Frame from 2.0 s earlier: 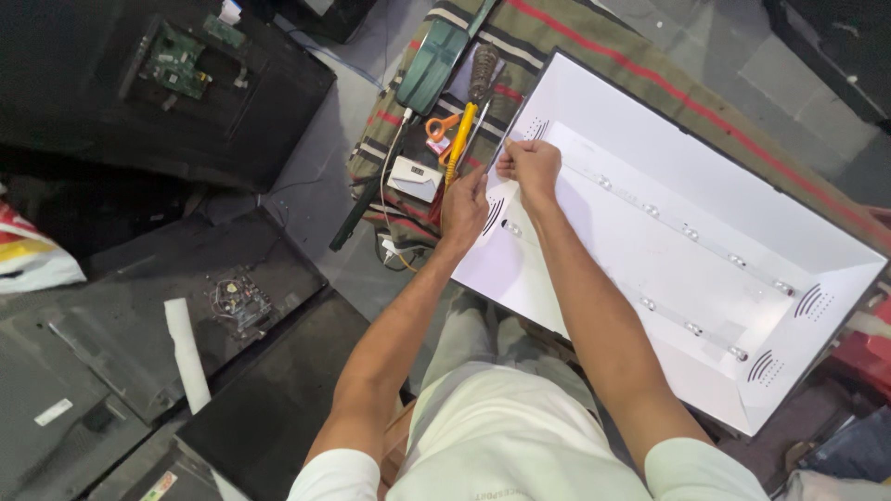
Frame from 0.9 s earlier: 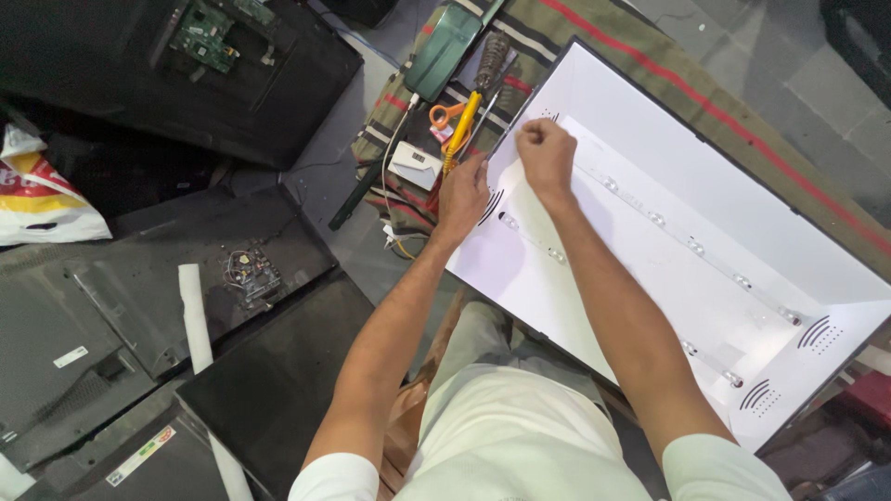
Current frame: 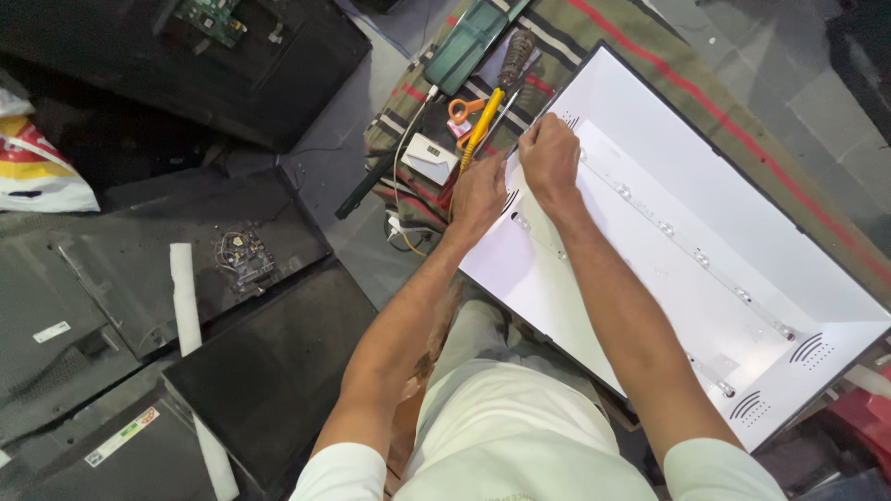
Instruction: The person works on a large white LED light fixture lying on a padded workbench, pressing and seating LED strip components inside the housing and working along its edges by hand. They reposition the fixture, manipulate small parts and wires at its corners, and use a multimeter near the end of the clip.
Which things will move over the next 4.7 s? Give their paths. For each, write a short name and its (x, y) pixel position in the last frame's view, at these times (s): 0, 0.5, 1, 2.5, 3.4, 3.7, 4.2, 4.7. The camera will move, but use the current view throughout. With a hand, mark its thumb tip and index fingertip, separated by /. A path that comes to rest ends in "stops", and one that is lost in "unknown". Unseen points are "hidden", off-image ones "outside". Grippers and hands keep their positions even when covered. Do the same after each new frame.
small thin pry blade: (536, 127) (538, 125) (541, 123) (535, 121) (548, 112) (547, 106) (540, 115) (554, 107)
left hand: (503, 167)/(506, 153) (517, 149)/(515, 125) (527, 135)/(531, 131) (528, 118)/(532, 109) (534, 119)/(533, 115) (537, 115)/(536, 113) (530, 110)/(530, 112) (537, 128)/(539, 106)
right hand: (531, 130)/(537, 134) (537, 130)/(543, 129) (537, 130)/(541, 132) (536, 124)/(540, 124) (540, 129)/(554, 109) (541, 125)/(547, 104) (543, 120)/(545, 118) (565, 105)/(557, 110)

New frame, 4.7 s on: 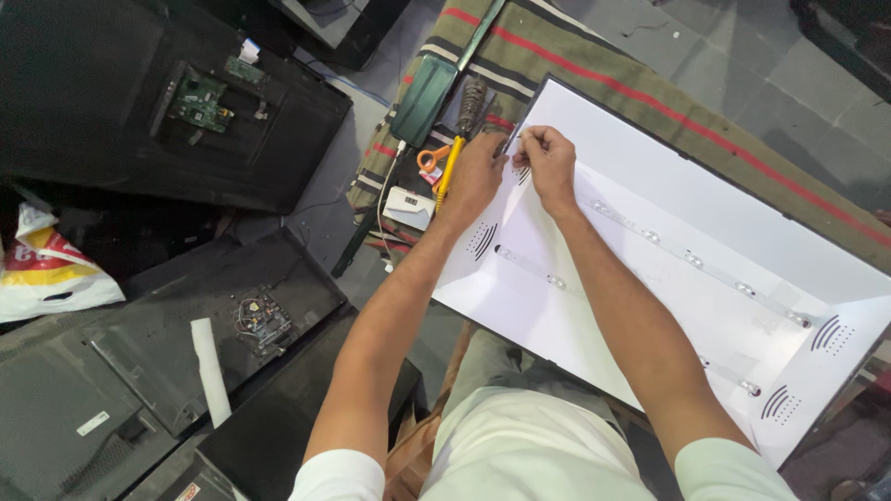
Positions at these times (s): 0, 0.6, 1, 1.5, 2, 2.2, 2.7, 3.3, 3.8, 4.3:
small thin pry blade: (518, 136) (536, 149) (529, 120) (537, 115) (543, 117) (543, 113) (544, 111) (547, 108) hidden hidden
left hand: (505, 160)/(502, 139) (509, 149)/(503, 149) (510, 148)/(506, 151) (516, 151)/(516, 150) (515, 148)/(517, 140) (514, 148)/(519, 136) (516, 153)/(519, 138) (516, 147)/(516, 130) (542, 119)/(544, 110) (544, 119)/(545, 113)
right hand: (528, 133)/(522, 138) (543, 143)/(539, 150) (533, 119)/(536, 121) (541, 113)/(544, 120) (548, 118)/(547, 117) (543, 118)/(546, 115) (545, 111)/(547, 116) (547, 108)/(549, 113) (553, 106)/(548, 111) (557, 107)/(549, 112)

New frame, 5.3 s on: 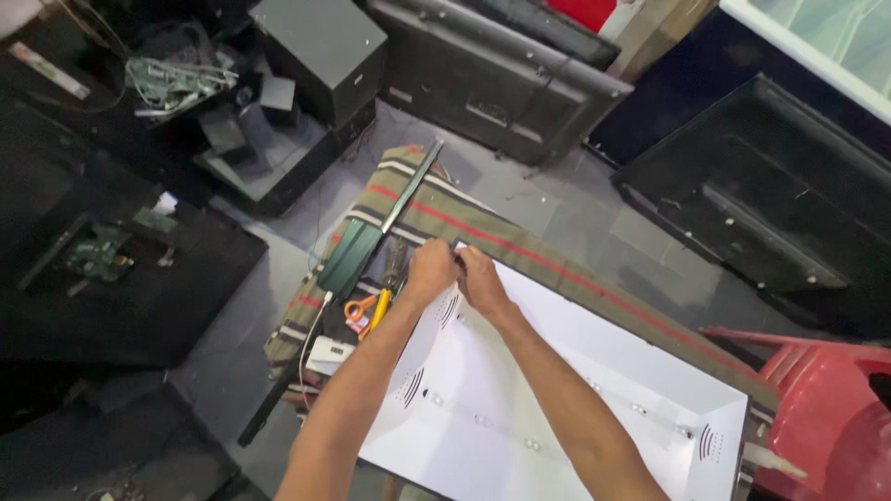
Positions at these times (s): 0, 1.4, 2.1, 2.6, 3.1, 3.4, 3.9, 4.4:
small thin pry blade: hidden (446, 258) (462, 248) (467, 257) (464, 262) (461, 261) (449, 264) (449, 263)
left hand: (457, 262)/(444, 258) (438, 256)/(439, 254) (445, 267)/(441, 261) (444, 261)/(443, 255) (449, 260)/(443, 260) (448, 254)/(442, 268) (440, 262)/(446, 259) (443, 267)/(445, 258)
right hand: (458, 267)/(454, 252) (448, 263)/(450, 261) (464, 239)/(461, 244) (475, 259)/(470, 260) (469, 264)/(465, 263) (464, 262)/(463, 263) (451, 264)/(455, 264) (450, 261)/(452, 267)

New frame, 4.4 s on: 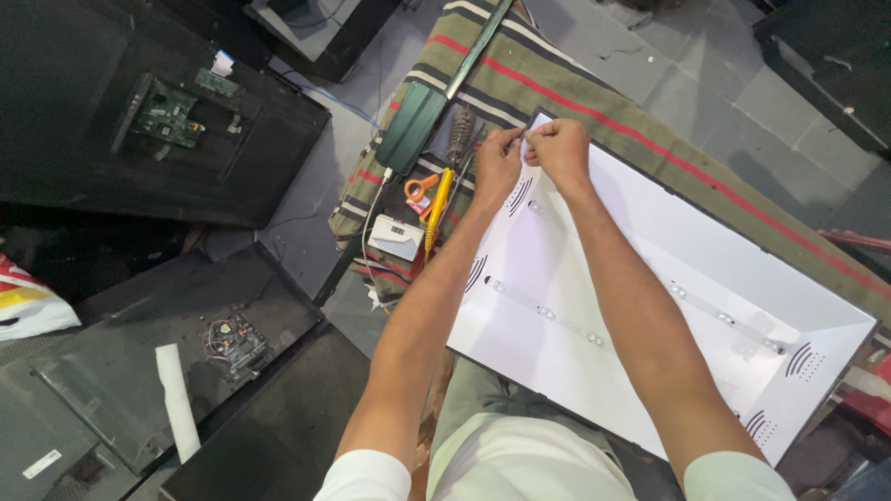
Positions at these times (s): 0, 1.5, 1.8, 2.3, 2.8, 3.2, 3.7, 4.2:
small thin pry blade: (526, 134) (529, 128) (530, 128) (534, 130) (542, 130) (577, 154) (585, 191) hidden
left hand: (519, 138)/(522, 128) (522, 135)/(526, 123) (521, 137)/(525, 126) (519, 139)/(524, 125) (530, 133)/(525, 111) (533, 127)/(527, 121) (532, 122)/(522, 124) (531, 117)/(523, 116)
right hand: (529, 131)/(530, 139) (532, 129)/(533, 132) (532, 125)/(534, 129) (535, 129)/(536, 129) (549, 127)/(545, 131) (583, 153)/(578, 160) (588, 193)/(576, 204) (592, 222)/(585, 228)

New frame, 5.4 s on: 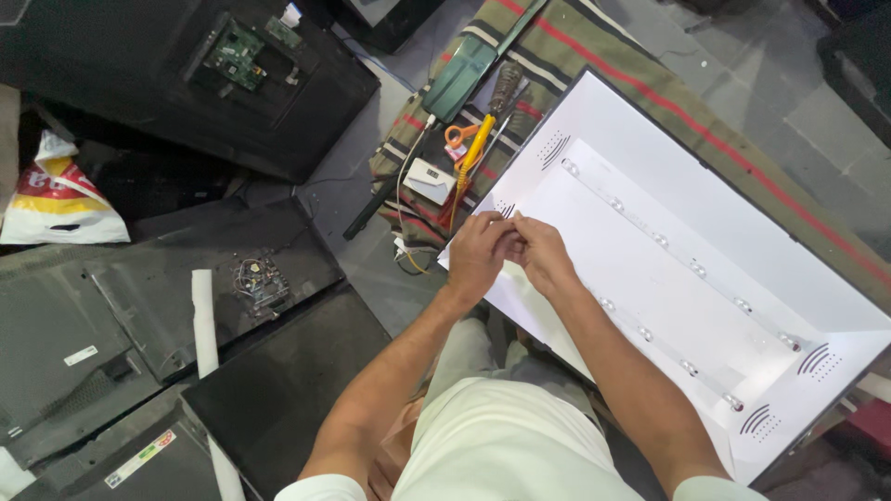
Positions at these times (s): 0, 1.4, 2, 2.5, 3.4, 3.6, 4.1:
small thin pry blade: (511, 220) (539, 133) (531, 137) (538, 132) stops
left hand: (512, 237)/(512, 221) (522, 134)/(527, 124) (522, 145)/(528, 134) (525, 143)/(532, 134) (529, 139)/(536, 130) (532, 138)/(531, 128) (534, 138)/(530, 121)
right hand: (518, 215)/(507, 226) (535, 131)/(540, 129) (537, 131)/(540, 135) (545, 129)/(545, 134) stops

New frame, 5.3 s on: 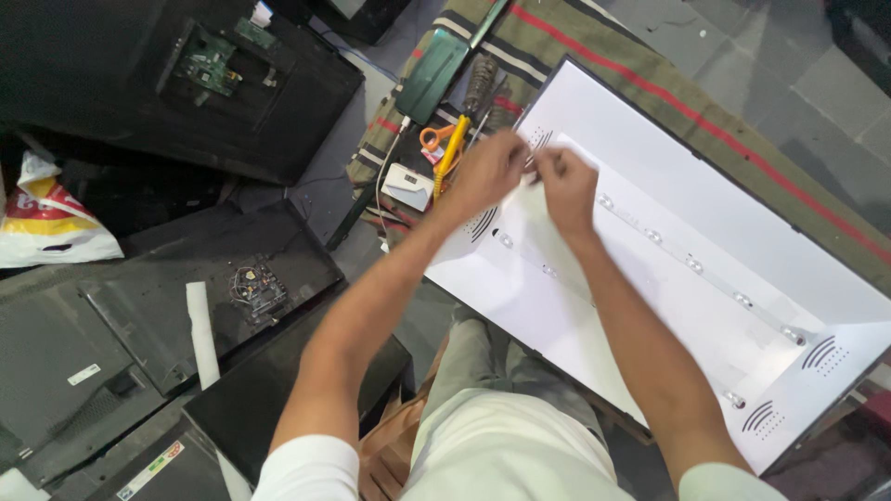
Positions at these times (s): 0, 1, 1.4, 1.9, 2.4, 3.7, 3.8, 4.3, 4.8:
small thin pry blade: hidden (498, 243) (490, 240) hidden hidden (492, 163) (493, 163) (494, 161) (501, 161)
left hand: (520, 154)/(518, 153) (497, 250)/(501, 262) (491, 246)/(495, 252) (478, 199)/(474, 185) (486, 150)/(484, 150) (490, 157)/(495, 153) stops
right hand: (539, 154)/(534, 155) (512, 242)/(501, 251) (502, 249)/(494, 238) (638, 192)/(629, 205) (819, 51)/(826, 76) (495, 161)/(501, 168) (495, 161)/(500, 169) (500, 156)/(501, 162) (503, 158)/(506, 160)

